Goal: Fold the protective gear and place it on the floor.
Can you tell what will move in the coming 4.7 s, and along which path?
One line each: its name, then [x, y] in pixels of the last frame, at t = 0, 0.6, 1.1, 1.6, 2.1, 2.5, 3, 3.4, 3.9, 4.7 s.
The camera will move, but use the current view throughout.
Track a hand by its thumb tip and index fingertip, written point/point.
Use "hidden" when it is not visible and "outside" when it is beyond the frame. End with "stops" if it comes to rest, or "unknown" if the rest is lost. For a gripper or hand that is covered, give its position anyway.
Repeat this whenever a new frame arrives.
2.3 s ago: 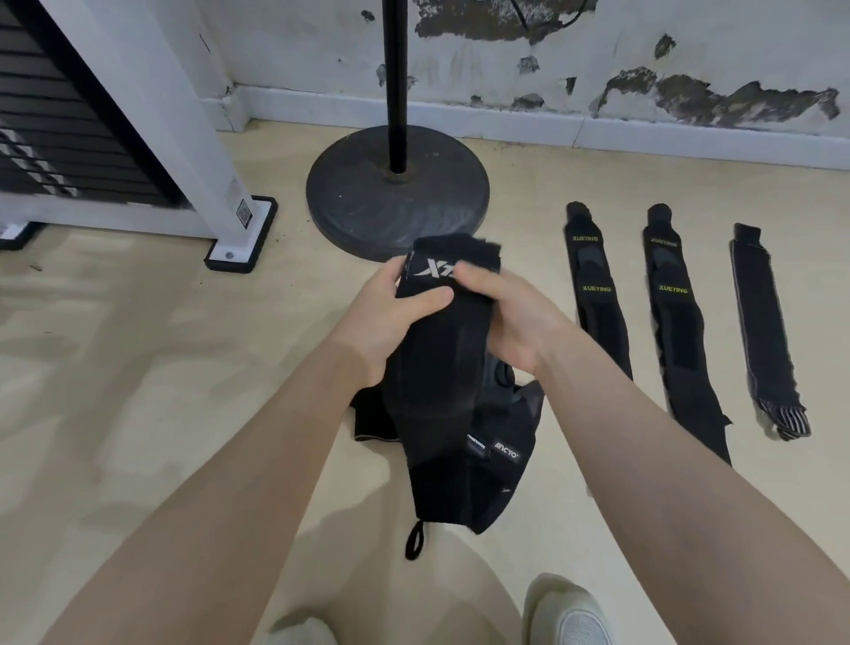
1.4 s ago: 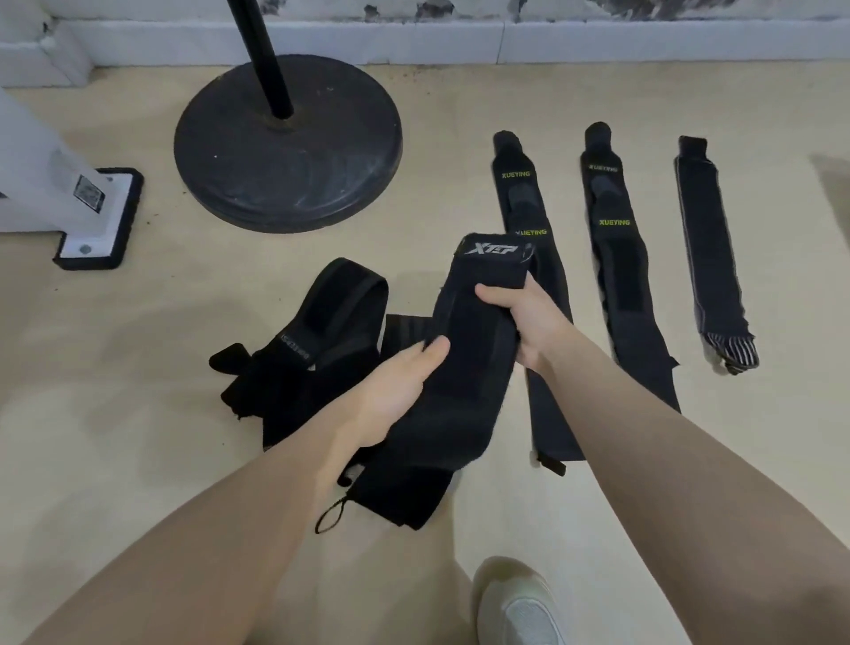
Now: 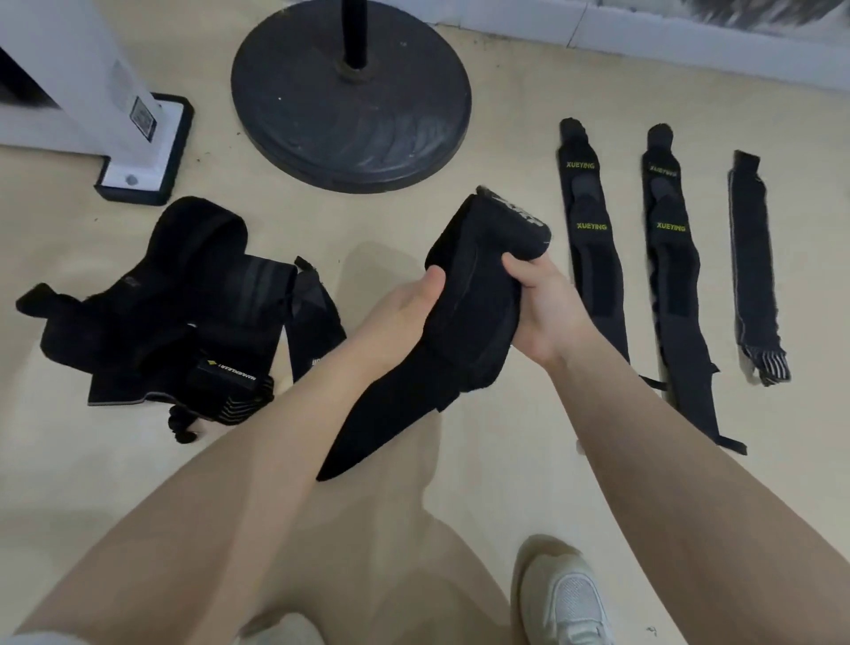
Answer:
black XTEP wrist wrap pair: [458, 339] [507, 333] [499, 288] [481, 282] [491, 284] [499, 310] [509, 324] [513, 307] [488, 295] [491, 309]
left hand: [442, 277]/[450, 286] [502, 396]/[487, 401] [484, 356]/[483, 351] [453, 342]/[446, 331] [463, 359]/[471, 361] [499, 390]/[486, 362] [485, 365]/[468, 352] [490, 245]/[495, 231] [491, 256]/[499, 223] [443, 265]/[453, 235]
right hand: [495, 259]/[485, 230] [552, 246]/[559, 200] [537, 213]/[537, 153] [509, 266]/[511, 279] [500, 343]/[492, 337] [511, 388]/[500, 361] [549, 318]/[545, 323] [550, 222]/[545, 223] [512, 176]/[525, 165] [483, 232]/[472, 221]

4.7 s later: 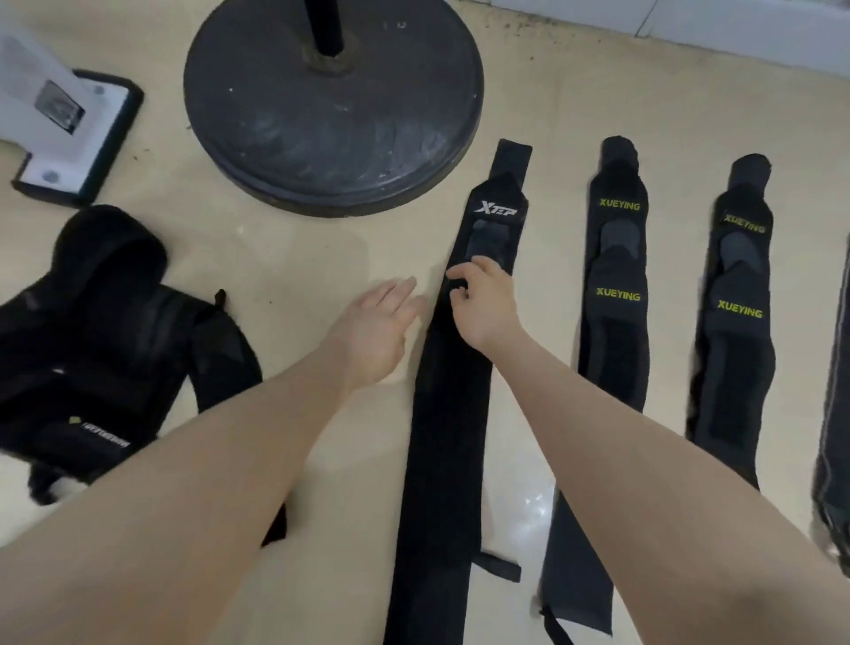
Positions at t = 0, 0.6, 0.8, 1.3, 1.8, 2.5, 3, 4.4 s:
black ENCYO wrist wrap: [228, 366] [219, 444] [159, 475] [118, 487] outside stops
black ENCYO wrist wrap: hidden hidden [24, 356] [4, 348] [107, 361] [46, 425] [222, 394] outside
black BOKEERSI wrist wrap: [93, 266] [93, 266] [93, 266] [93, 266] [93, 266] [62, 328] [83, 350] outside
left hand: [396, 326]/[420, 285] [91, 364]/[50, 312] [84, 386]/[61, 336] [11, 309]/[66, 302] [33, 371]/[80, 376] [35, 412]/[69, 377] outside outside
right hand: [460, 288]/[452, 268] [222, 401]/[233, 380] [193, 418]/[212, 381] [156, 385]/[192, 347] [120, 340]/[129, 326] outside/[5, 328] [211, 351]/[187, 371] outside

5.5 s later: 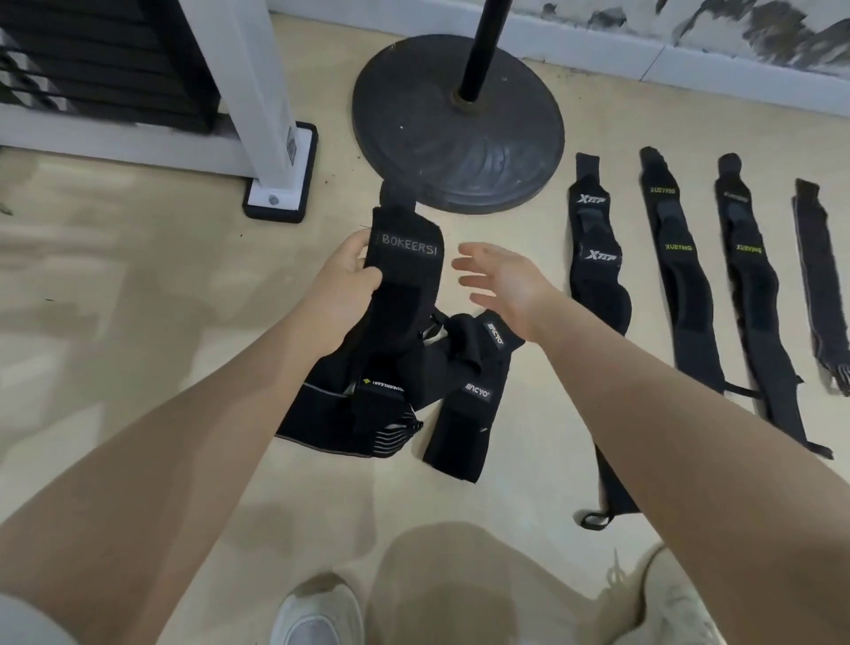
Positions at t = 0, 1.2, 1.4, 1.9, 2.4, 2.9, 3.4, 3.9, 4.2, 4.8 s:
black wrist wrap with white edging and striped end: [332, 423] [332, 423] [332, 423] [301, 406] [379, 292] [394, 243] [462, 326] [489, 315] [490, 314] [597, 361]
black BOKEERSI wrist wrap: [396, 306] [312, 333] [297, 338] [256, 302] stops
black wrist wrap with grey bands and yellow logo: [398, 379] [398, 336] [416, 325] [458, 304] [469, 289] [426, 253] stops
left hand: [375, 278]/[397, 236] [276, 335]/[289, 303] [260, 353]/[237, 285] [337, 408]/[350, 385] [378, 248]/[388, 239] [350, 170]/[384, 185] [430, 378]/[436, 366] [396, 286]/[413, 280] [474, 221]/[480, 233] [580, 253]/[595, 261]
right hand: [470, 252]/[451, 249] [389, 386]/[363, 361] [407, 374]/[412, 359] [448, 322]/[451, 333] [473, 251]/[498, 241] [403, 276]/[389, 264] [479, 265]/[468, 263] [476, 283]/[468, 288] [496, 367]/[472, 334] [589, 299]/[561, 296]

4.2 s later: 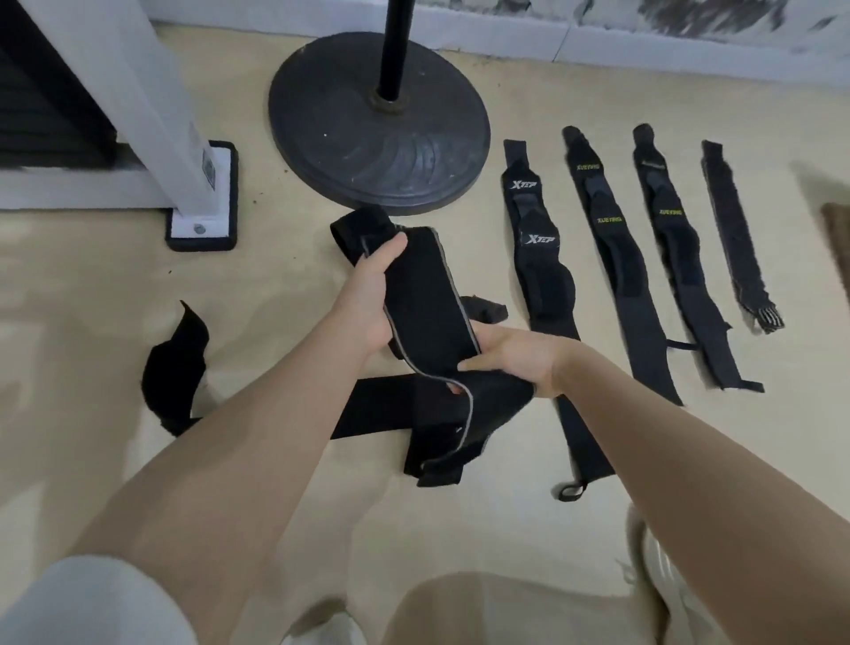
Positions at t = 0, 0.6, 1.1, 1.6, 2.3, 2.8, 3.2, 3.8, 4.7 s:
black wrist wrap with white edging and striped end: [436, 326] [532, 353] [754, 353] outside outside outside outside [849, 273] [732, 276]
left hand: [408, 234]/[417, 243] [513, 251]/[528, 256] [752, 295]/[777, 334] outside outside outside outside outside [726, 196]/[713, 190]
right hand: [453, 373]/[425, 344] [529, 293]/[504, 293] [771, 283]/[759, 274] outside outside outside outside outside/[844, 216] [745, 188]/[740, 193]

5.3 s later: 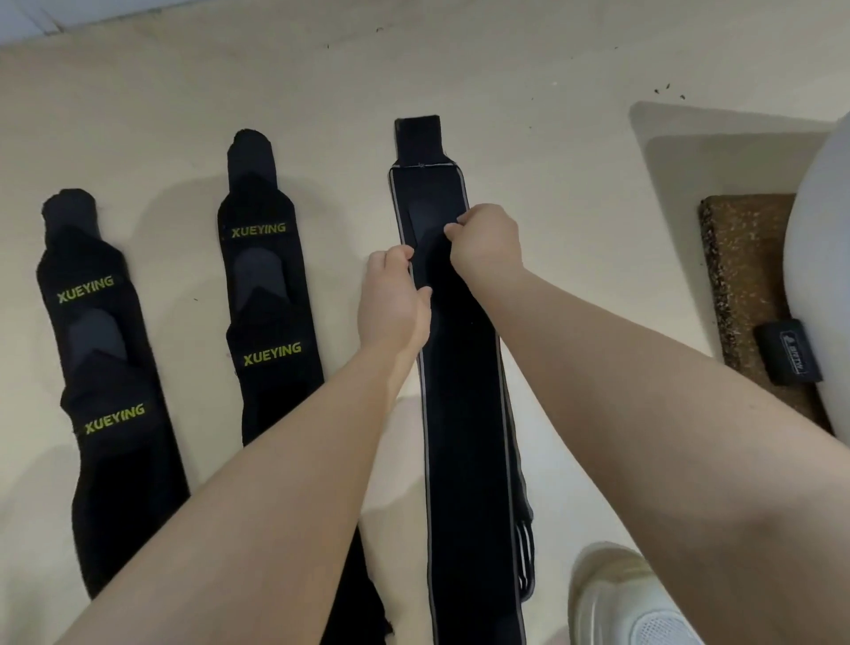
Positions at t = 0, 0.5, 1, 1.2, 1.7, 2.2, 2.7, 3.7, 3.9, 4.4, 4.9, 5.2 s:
black wrist wrap with white edging and striped end: [465, 426] [468, 447] [469, 452] [470, 451] [490, 455] [484, 388] stops
left hand: [419, 282]/[402, 244] [400, 371]/[391, 340] [419, 543]/[427, 562] [419, 573]/[438, 590] [468, 609]/[483, 573] outside outside outside outside outside outside outside
right hand: [458, 225]/[461, 221] [513, 387]/[515, 412] [490, 532]/[514, 564] [490, 565]/[490, 556] [519, 591]/[538, 546] outside outside outside outside outside outside outside

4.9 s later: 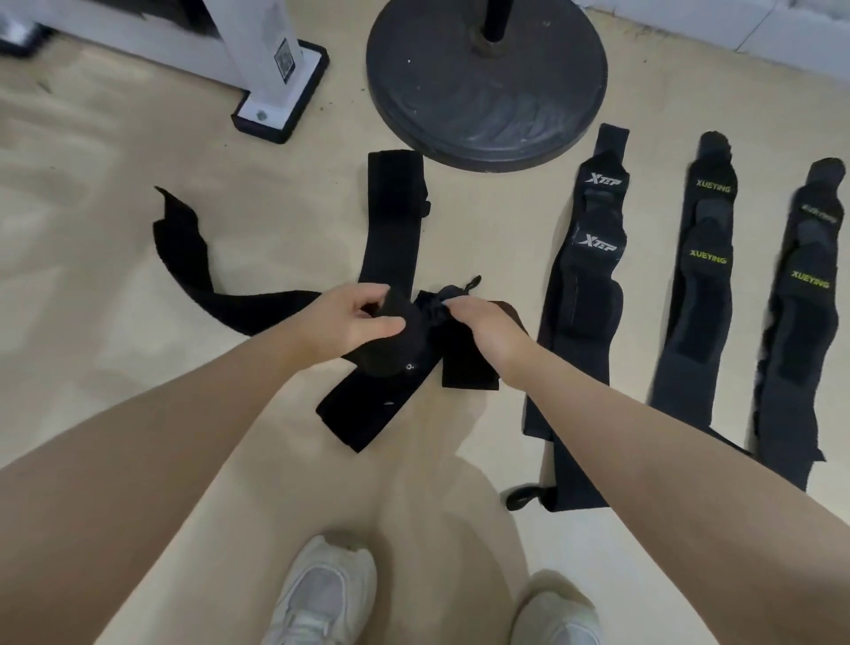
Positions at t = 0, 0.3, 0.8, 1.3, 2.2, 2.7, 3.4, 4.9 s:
black ENCYO wrist wrap: [445, 339] [437, 362] [459, 347] [459, 347] [459, 347] [507, 315] [499, 285] [440, 378]
black BOKEERSI wrist wrap: [272, 313] [272, 313] [330, 368] [341, 349] [395, 403] [374, 433] [363, 461] [363, 461]
left hand: [397, 321]/[399, 322] [429, 321]/[443, 333] [287, 332]/[273, 358] [378, 349]/[365, 294] [399, 353]/[410, 315] [386, 365]/[374, 315] [411, 232]/[421, 230] [407, 347]/[404, 337]
right hand: [449, 311]/[437, 314] [430, 329]/[417, 335] [385, 348]/[394, 331] [341, 278]/[369, 256] [414, 326]/[405, 294] [504, 325]/[503, 291] [531, 260]/[507, 306] [464, 378]/[468, 381]

